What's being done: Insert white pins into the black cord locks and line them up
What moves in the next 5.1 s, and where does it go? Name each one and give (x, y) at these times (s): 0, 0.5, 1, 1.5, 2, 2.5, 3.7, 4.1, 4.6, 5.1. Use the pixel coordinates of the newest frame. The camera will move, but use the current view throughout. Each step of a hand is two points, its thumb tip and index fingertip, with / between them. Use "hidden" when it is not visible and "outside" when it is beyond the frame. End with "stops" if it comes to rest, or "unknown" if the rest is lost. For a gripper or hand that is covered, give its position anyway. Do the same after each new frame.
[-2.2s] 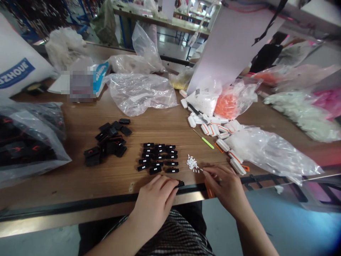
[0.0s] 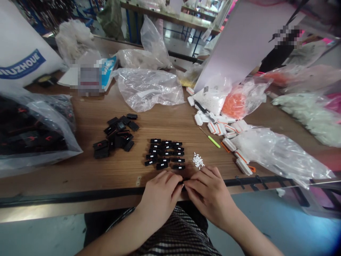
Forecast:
green-handled awl: (212, 139) (212, 139) (212, 139) (212, 139) (212, 139) (212, 139) (212, 139) (212, 139) (213, 142) (226, 138)
small white pin: hidden hidden hidden (208, 168) (211, 168) hidden (185, 182) hidden hidden hidden
right hand: (189, 185)/(184, 189) (207, 162)/(206, 165) (212, 166)/(212, 171) (211, 165)/(211, 170) (213, 165)/(214, 173) (211, 169)/(210, 173) (191, 184)/(185, 182) (196, 178)/(190, 176) (219, 146)/(214, 144) (223, 139)/(221, 137)

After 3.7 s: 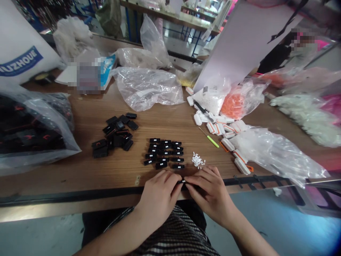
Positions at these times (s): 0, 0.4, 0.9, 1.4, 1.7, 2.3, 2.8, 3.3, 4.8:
black cord lock: (182, 181) (183, 182) (178, 179) (178, 179) (178, 179) (176, 180) stops
green-handled awl: (210, 139) (210, 139) (212, 141) (225, 138) (225, 135) (206, 172) (208, 175) (209, 176) (206, 179)
right hand: (190, 184)/(184, 182) (195, 177)/(189, 175) (218, 146)/(213, 144) (222, 138)/(220, 137) (214, 136)/(217, 148) (196, 170)/(191, 178) (196, 173)/(191, 180) (198, 174)/(191, 180) (196, 176)/(189, 183)

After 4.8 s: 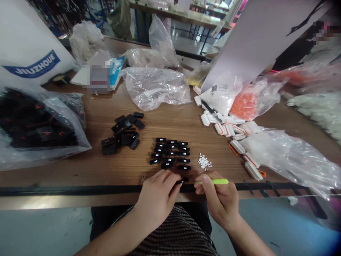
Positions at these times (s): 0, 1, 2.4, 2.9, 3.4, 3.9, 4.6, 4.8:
black cord lock: (181, 181) (143, 169) hidden hidden hidden hidden hidden hidden
green-handled awl: (214, 182) (233, 136) (190, 130) (183, 133) (181, 133) (178, 133) (181, 133) (181, 133)
left hand: (179, 184)/(180, 183) (139, 175)/(140, 170) (156, 138)/(158, 136) (158, 139)/(161, 138) stops
right hand: (203, 179)/(196, 185) (218, 129)/(210, 133) (180, 127)/(177, 132) (173, 132)/(169, 137) stops

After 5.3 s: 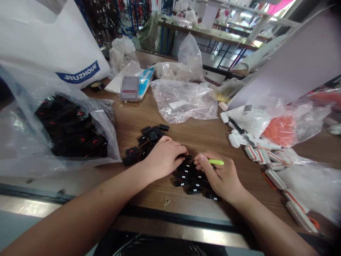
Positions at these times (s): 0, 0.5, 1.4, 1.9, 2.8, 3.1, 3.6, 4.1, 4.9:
green-handled awl: (210, 161) (230, 159) (216, 164) (217, 164) (221, 162) (218, 163) (212, 165) (230, 165) (216, 166)
left hand: (184, 159)/(187, 157) (187, 159)/(187, 159) (183, 161)/(184, 161) (183, 161)/(183, 161) (183, 161)/(183, 161) (182, 162)/(183, 161) (183, 162)/(183, 161) (182, 164)/(184, 159) (180, 163)/(182, 164)
right hand: (200, 159)/(195, 163) (217, 153)/(208, 155) (204, 160)/(198, 165) (204, 161)/(197, 164) (207, 158)/(201, 162) (204, 159)/(198, 163) (200, 162)/(196, 167) (215, 158)/(207, 160) (204, 163)/(196, 166)

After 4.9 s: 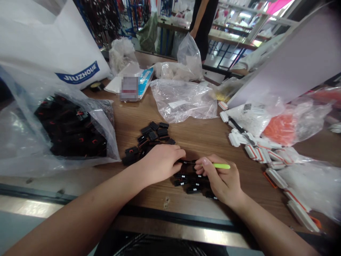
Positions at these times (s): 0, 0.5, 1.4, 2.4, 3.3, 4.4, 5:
green-handled awl: (215, 165) (216, 165) (218, 167) (216, 167) (230, 166) (214, 167) (214, 168)
black cord lock: (181, 176) (181, 176) (181, 176) (181, 176) (183, 175) (182, 162) (183, 162)
left hand: (180, 163)/(181, 164) (180, 163)/(181, 163) (180, 163)/(182, 163) (180, 164)/(181, 163) (178, 174)/(182, 175) (179, 163)/(181, 166) (178, 163)/(180, 166)
right hand: (203, 162)/(196, 165) (203, 162)/(197, 166) (205, 163)/(198, 167) (203, 164)/(197, 168) (214, 160)/(207, 163) (201, 164)/(195, 167) (201, 164)/(195, 167)

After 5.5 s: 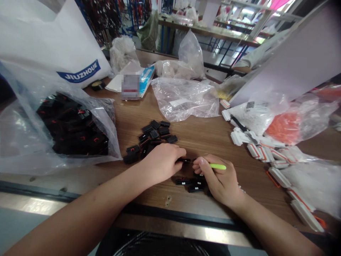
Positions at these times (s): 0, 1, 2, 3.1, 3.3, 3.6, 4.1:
green-handled awl: (212, 165) (216, 166) (237, 167) (222, 169) (222, 169) (221, 168) (211, 172)
black cord lock: (182, 182) (182, 182) (182, 182) (184, 162) stops
left hand: (180, 162)/(181, 165) (179, 163)/(179, 164) (184, 190)/(183, 182) (180, 164)/(179, 166) stops
right hand: (200, 164)/(195, 167) (203, 162)/(196, 167) (219, 159)/(211, 161) (208, 164)/(201, 169) (207, 164)/(199, 169) (207, 164)/(199, 168) (201, 169)/(196, 176)

